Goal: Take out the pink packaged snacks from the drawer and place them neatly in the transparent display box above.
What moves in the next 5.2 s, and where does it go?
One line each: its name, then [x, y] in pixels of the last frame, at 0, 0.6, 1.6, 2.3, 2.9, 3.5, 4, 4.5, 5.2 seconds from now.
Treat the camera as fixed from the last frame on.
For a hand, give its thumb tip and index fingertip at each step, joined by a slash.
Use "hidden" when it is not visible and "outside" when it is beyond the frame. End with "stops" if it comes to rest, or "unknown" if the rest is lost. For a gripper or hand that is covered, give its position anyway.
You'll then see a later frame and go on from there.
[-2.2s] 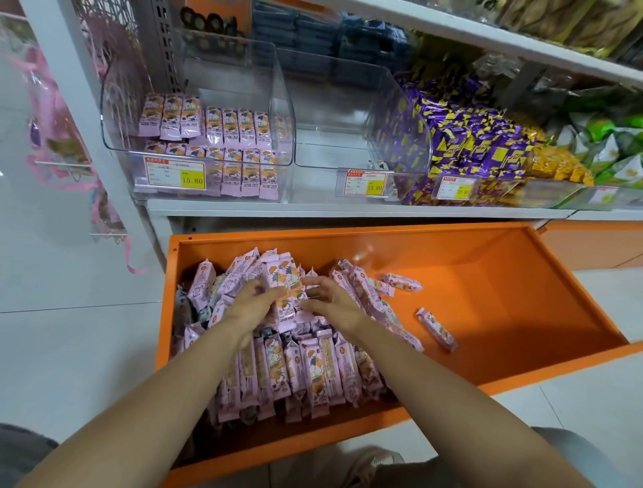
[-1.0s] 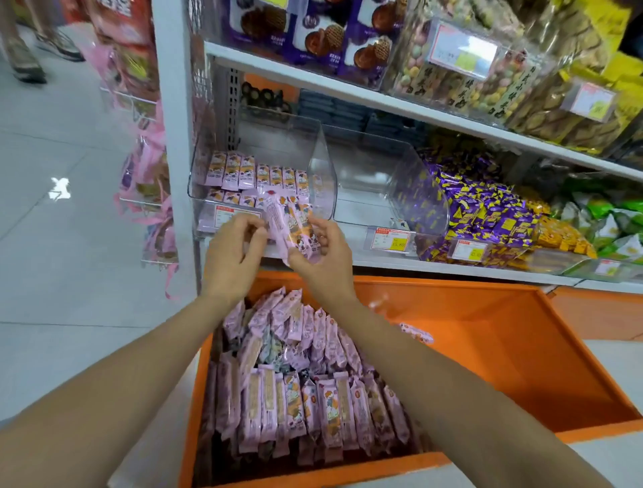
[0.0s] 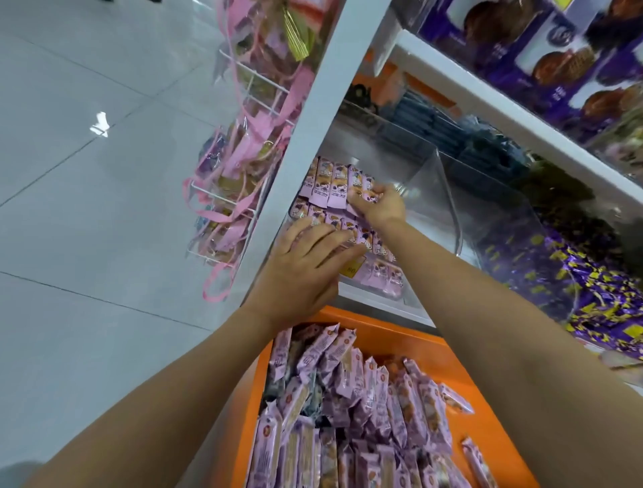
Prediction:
pair of pink snack packets: hidden hidden hidden [378, 391] [341, 384] [363, 389] [366, 374] [388, 315] [399, 206]
left hand: [332, 268]/[355, 241] [346, 303]/[368, 267] [331, 398]/[336, 364] [380, 395]/[376, 396] [351, 386]/[343, 393] [362, 383]/[353, 386] [378, 385]/[360, 388] [409, 327]/[373, 338] [327, 267]/[348, 246]
right hand: [343, 191]/[369, 191] [395, 209]/[390, 202] [359, 408]/[392, 384] [380, 410]/[384, 383] [355, 405]/[372, 382] [383, 406]/[384, 388] [382, 407]/[387, 386] [384, 357]/[410, 317] [395, 211]/[412, 226]

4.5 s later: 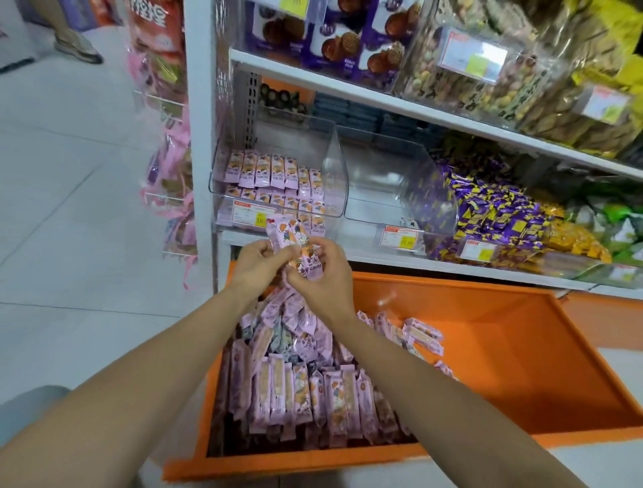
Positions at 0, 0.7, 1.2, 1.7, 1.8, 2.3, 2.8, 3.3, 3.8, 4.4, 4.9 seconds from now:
pair of pink snack packets: [293, 242] [301, 171] [304, 174] [307, 177] [306, 177] [304, 174] [308, 177] [311, 173] stops
left hand: [302, 243]/[283, 259] [248, 222]/[262, 205] [248, 223]/[264, 204] [247, 218]/[262, 201] [246, 218]/[262, 201] [248, 219]/[262, 202] [248, 218]/[262, 201] [251, 222]/[264, 203] [285, 269]/[290, 257] [305, 344]/[306, 328] [344, 400]/[331, 362]
right hand: [288, 267]/[307, 239] [298, 174]/[311, 182] [301, 178]/[322, 173] [302, 182]/[315, 183] [299, 184]/[312, 185] [299, 183]/[313, 184] [309, 199]/[310, 182] [309, 195]/[310, 175] [307, 179]/[297, 174] [340, 368]/[343, 350] [347, 380]/[347, 371]

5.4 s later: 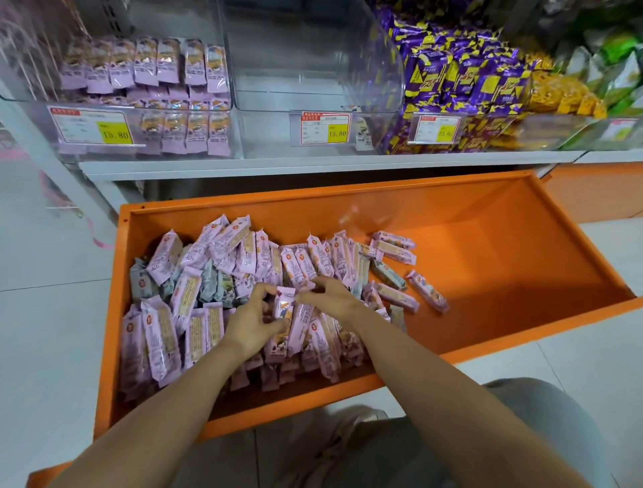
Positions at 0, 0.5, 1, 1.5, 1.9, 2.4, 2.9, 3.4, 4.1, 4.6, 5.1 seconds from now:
pair of pink snack packets: [289, 322] [283, 311] [260, 279] [227, 227] [135, 86] [78, 81] [69, 84] [76, 87] stops
left hand: [289, 319]/[277, 292] [282, 301]/[271, 291] [258, 273]/[252, 276] [224, 216]/[215, 222] [89, 168]/[81, 132] [67, 187]/[30, 108] [68, 183]/[32, 107] [66, 179]/[35, 108] [210, 269]/[207, 233] [228, 272]/[235, 238] [221, 259]/[230, 228]
right hand: [301, 298]/[305, 294] [284, 281]/[296, 270] [269, 284]/[271, 249] [220, 260]/[242, 212] [121, 113]/[149, 65] [55, 77]/[87, 64] [37, 91]/[93, 80] [89, 95]/[92, 90] [225, 205]/[219, 204] [246, 282]/[248, 248] [249, 269]/[258, 252]

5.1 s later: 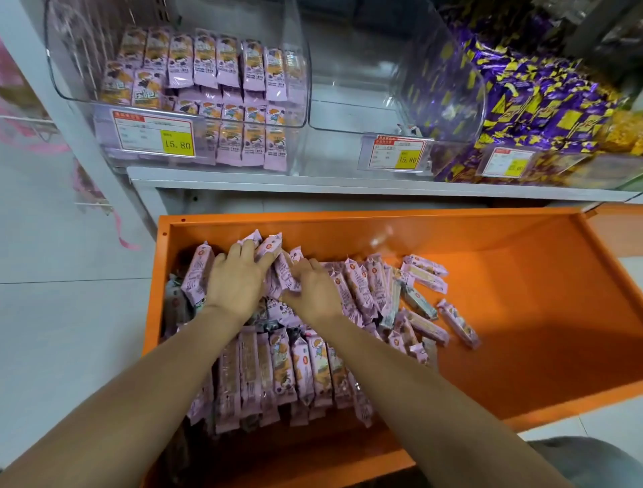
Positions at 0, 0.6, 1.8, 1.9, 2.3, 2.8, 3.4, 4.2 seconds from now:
pair of pink snack packets: [276, 259] [284, 255] [258, 252] [253, 249] [214, 160] [218, 54] [194, 91] [191, 98]
left hand: [258, 276]/[270, 243] [262, 255]/[263, 241] [266, 278]/[261, 251] [263, 277]/[260, 245] [210, 159]/[209, 142] [149, 173]/[155, 110] [151, 171]/[156, 106] [194, 213]/[199, 168]
right hand: [285, 288]/[295, 270] [311, 269]/[308, 267] [277, 213]/[277, 202] [262, 206]/[261, 209] [231, 97]/[224, 109] outside/[231, 9] [186, 60]/[187, 68] [200, 49]/[183, 47]

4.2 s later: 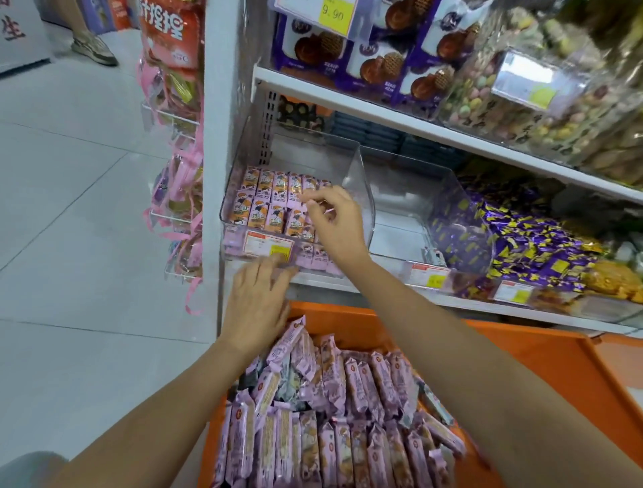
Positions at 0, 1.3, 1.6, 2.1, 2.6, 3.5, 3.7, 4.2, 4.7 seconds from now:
pair of pink snack packets: hidden [322, 342] [324, 349] [323, 350] [321, 343] [324, 235] [333, 203] [320, 221] [320, 228]
left hand: [279, 302]/[289, 271] [305, 340]/[292, 340] [314, 344]/[317, 355] [338, 358]/[319, 358] [332, 359]/[325, 356] [288, 243]/[289, 234] [278, 265]/[283, 235] [264, 272]/[282, 232] [264, 270]/[282, 230]
right hand: [312, 204]/[302, 201] [335, 362]/[339, 358] [323, 364]/[333, 353] [321, 381]/[337, 357] [321, 368]/[334, 347] [340, 199]/[339, 202] [351, 168]/[347, 170] [327, 195]/[330, 203] [319, 207]/[325, 210]

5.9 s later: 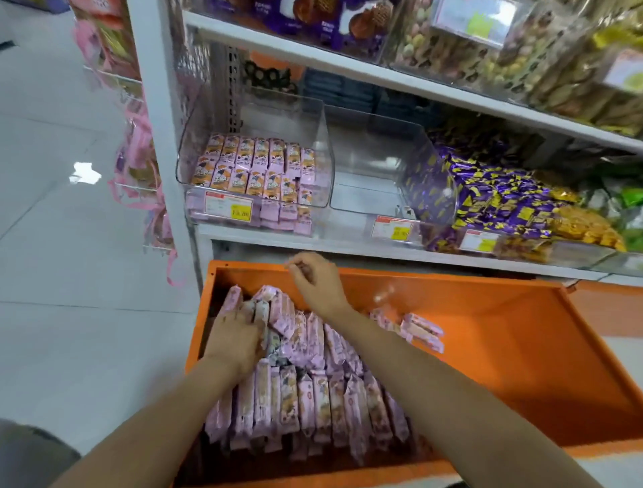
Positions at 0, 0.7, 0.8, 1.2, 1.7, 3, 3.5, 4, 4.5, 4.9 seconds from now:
pink snack packet: hidden [264, 391] [264, 391] [267, 383] [282, 377] [298, 366] [282, 337] [272, 264] [255, 210] [248, 205]
pink snack packet: [289, 400] [289, 400] [289, 400] [291, 408] [294, 411] [320, 369] [307, 340] [305, 250] [317, 157] [305, 186]
left hand: [262, 337]/[262, 312] [266, 387]/[250, 368] [266, 395]/[243, 383] [281, 395]/[247, 383] [287, 382]/[274, 355] [311, 360]/[306, 352] [305, 340]/[300, 325] [295, 264]/[286, 264] [275, 207]/[264, 202] [269, 206]/[243, 215]
right hand: [293, 265]/[286, 269] [285, 395]/[287, 357] [284, 400]/[291, 355] [289, 406]/[289, 377] [288, 390]/[295, 372] [323, 346]/[319, 343] [307, 317]/[310, 308] [313, 218]/[314, 215] [325, 133]/[326, 132] [307, 162]/[309, 160]

